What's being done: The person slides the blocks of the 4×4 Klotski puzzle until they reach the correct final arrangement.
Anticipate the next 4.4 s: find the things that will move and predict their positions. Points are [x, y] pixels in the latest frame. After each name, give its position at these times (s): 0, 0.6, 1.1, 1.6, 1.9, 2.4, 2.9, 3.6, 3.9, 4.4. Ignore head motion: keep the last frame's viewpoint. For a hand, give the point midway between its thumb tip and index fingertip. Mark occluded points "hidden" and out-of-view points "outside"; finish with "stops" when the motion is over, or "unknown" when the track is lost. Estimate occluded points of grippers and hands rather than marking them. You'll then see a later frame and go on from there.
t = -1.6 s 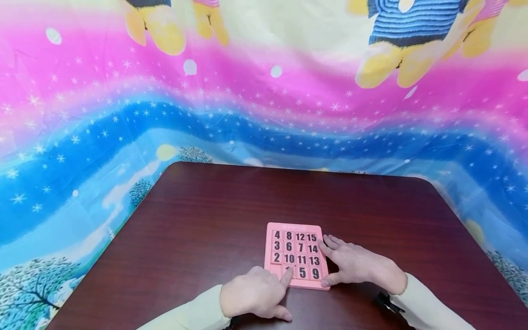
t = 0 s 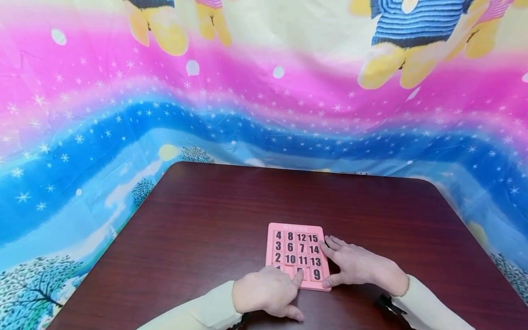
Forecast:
pink tile number 9: [317, 275] [317, 275] [317, 275] [317, 275] [313, 274] [309, 273] [313, 273] [304, 274] stops
left hand: [307, 297] [296, 297] [303, 297] [317, 298] [314, 298] [307, 297] [322, 297] [311, 295] [314, 283] [319, 280]

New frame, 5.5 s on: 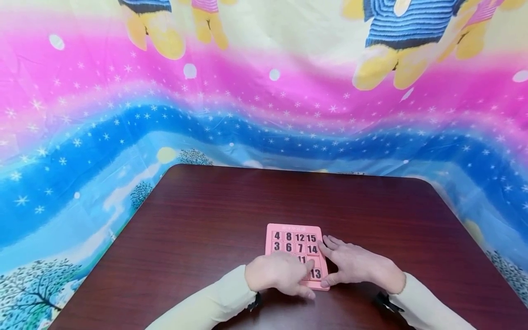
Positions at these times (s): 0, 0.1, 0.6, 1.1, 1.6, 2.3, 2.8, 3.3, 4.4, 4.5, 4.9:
pink tile number 14: [312, 249] [312, 249] [312, 250] [314, 261] stops
pink tile number 15: [311, 238] [311, 238] [311, 238] [311, 238] [311, 238] [311, 239] [312, 250] stops
pink tile number 12: [299, 237] [299, 237] [299, 237] [299, 237] [299, 237] [299, 237] [299, 237] [301, 237] [311, 238] stops
left hand: [318, 284] [318, 278] [318, 266] [319, 279] [317, 274] [315, 255] [317, 268] [305, 257] [322, 259] [322, 259] [304, 255]

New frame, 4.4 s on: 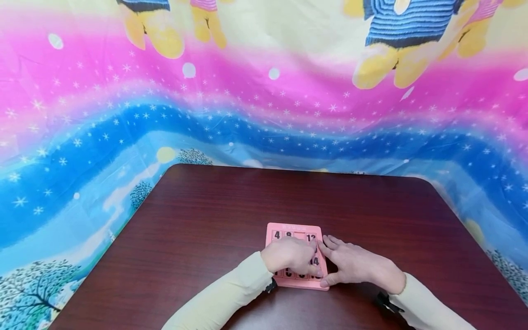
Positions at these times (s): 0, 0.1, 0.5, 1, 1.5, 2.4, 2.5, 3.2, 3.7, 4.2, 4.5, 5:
pink tile number 8: [289, 236] [289, 236] [289, 236] [290, 236] [297, 236] stops
pink tile number 4: [277, 235] [277, 235] [277, 235] [277, 235] [277, 235] [277, 235] [278, 235] [283, 236] [289, 236] stops
pink tile number 3: [276, 246] [276, 246] [276, 246] [276, 246] [276, 246] [276, 246] [276, 246] [276, 246] [276, 246] [277, 245] [277, 242] [277, 235]
left hand: [322, 259] [322, 259] [304, 255] [296, 258] [305, 257] [286, 257] [279, 257] [284, 254] [285, 256] [286, 267] [286, 264] [285, 254]

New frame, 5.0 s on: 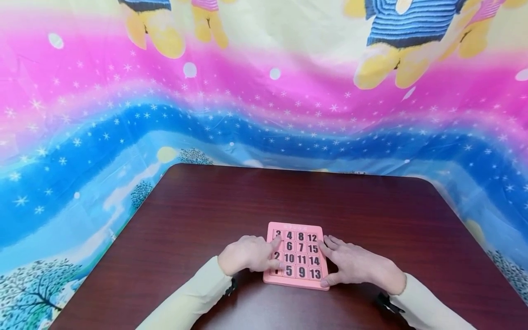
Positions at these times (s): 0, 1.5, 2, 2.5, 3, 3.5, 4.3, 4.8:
pink tile number 1: [276, 270] [276, 270] [276, 270] [277, 269] [277, 257] stops
pink tile number 2: [277, 257] [278, 246] stops
left hand: [286, 254] [285, 265] [284, 283] [282, 294] [282, 278] [295, 293] [290, 293] [297, 294]

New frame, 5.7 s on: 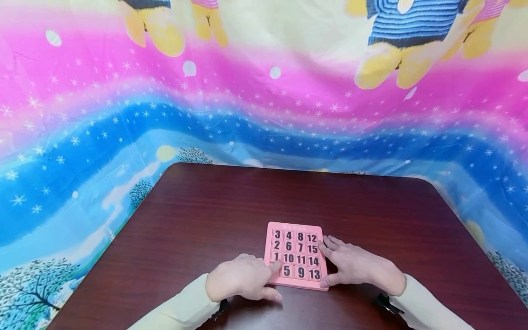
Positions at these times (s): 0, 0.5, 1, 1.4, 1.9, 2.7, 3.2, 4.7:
pink tile number 5: [287, 271] [287, 271] [286, 269] [285, 269] [285, 269] hidden hidden [275, 267]
left hand: [286, 283] [292, 291] [293, 290] [293, 289] [289, 291] [291, 273] [282, 270] [304, 293]

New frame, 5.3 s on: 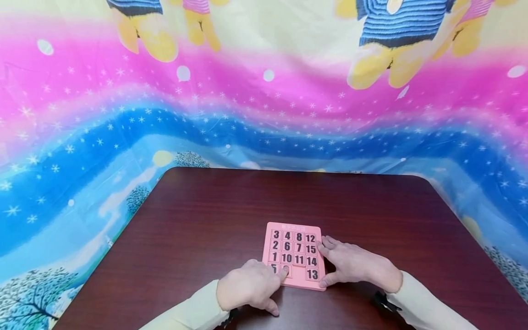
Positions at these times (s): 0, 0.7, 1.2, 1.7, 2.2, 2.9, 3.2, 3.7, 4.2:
pink tile number 13: [312, 274] [312, 274] [303, 273] stops
pink tile number 14: [311, 261] [311, 261] [311, 261] [311, 261] [312, 262] [312, 269] [313, 274] stops
left hand: [288, 294] [313, 301] [304, 300] [307, 290] [314, 283] [317, 295] [316, 303] [316, 277] [313, 268]

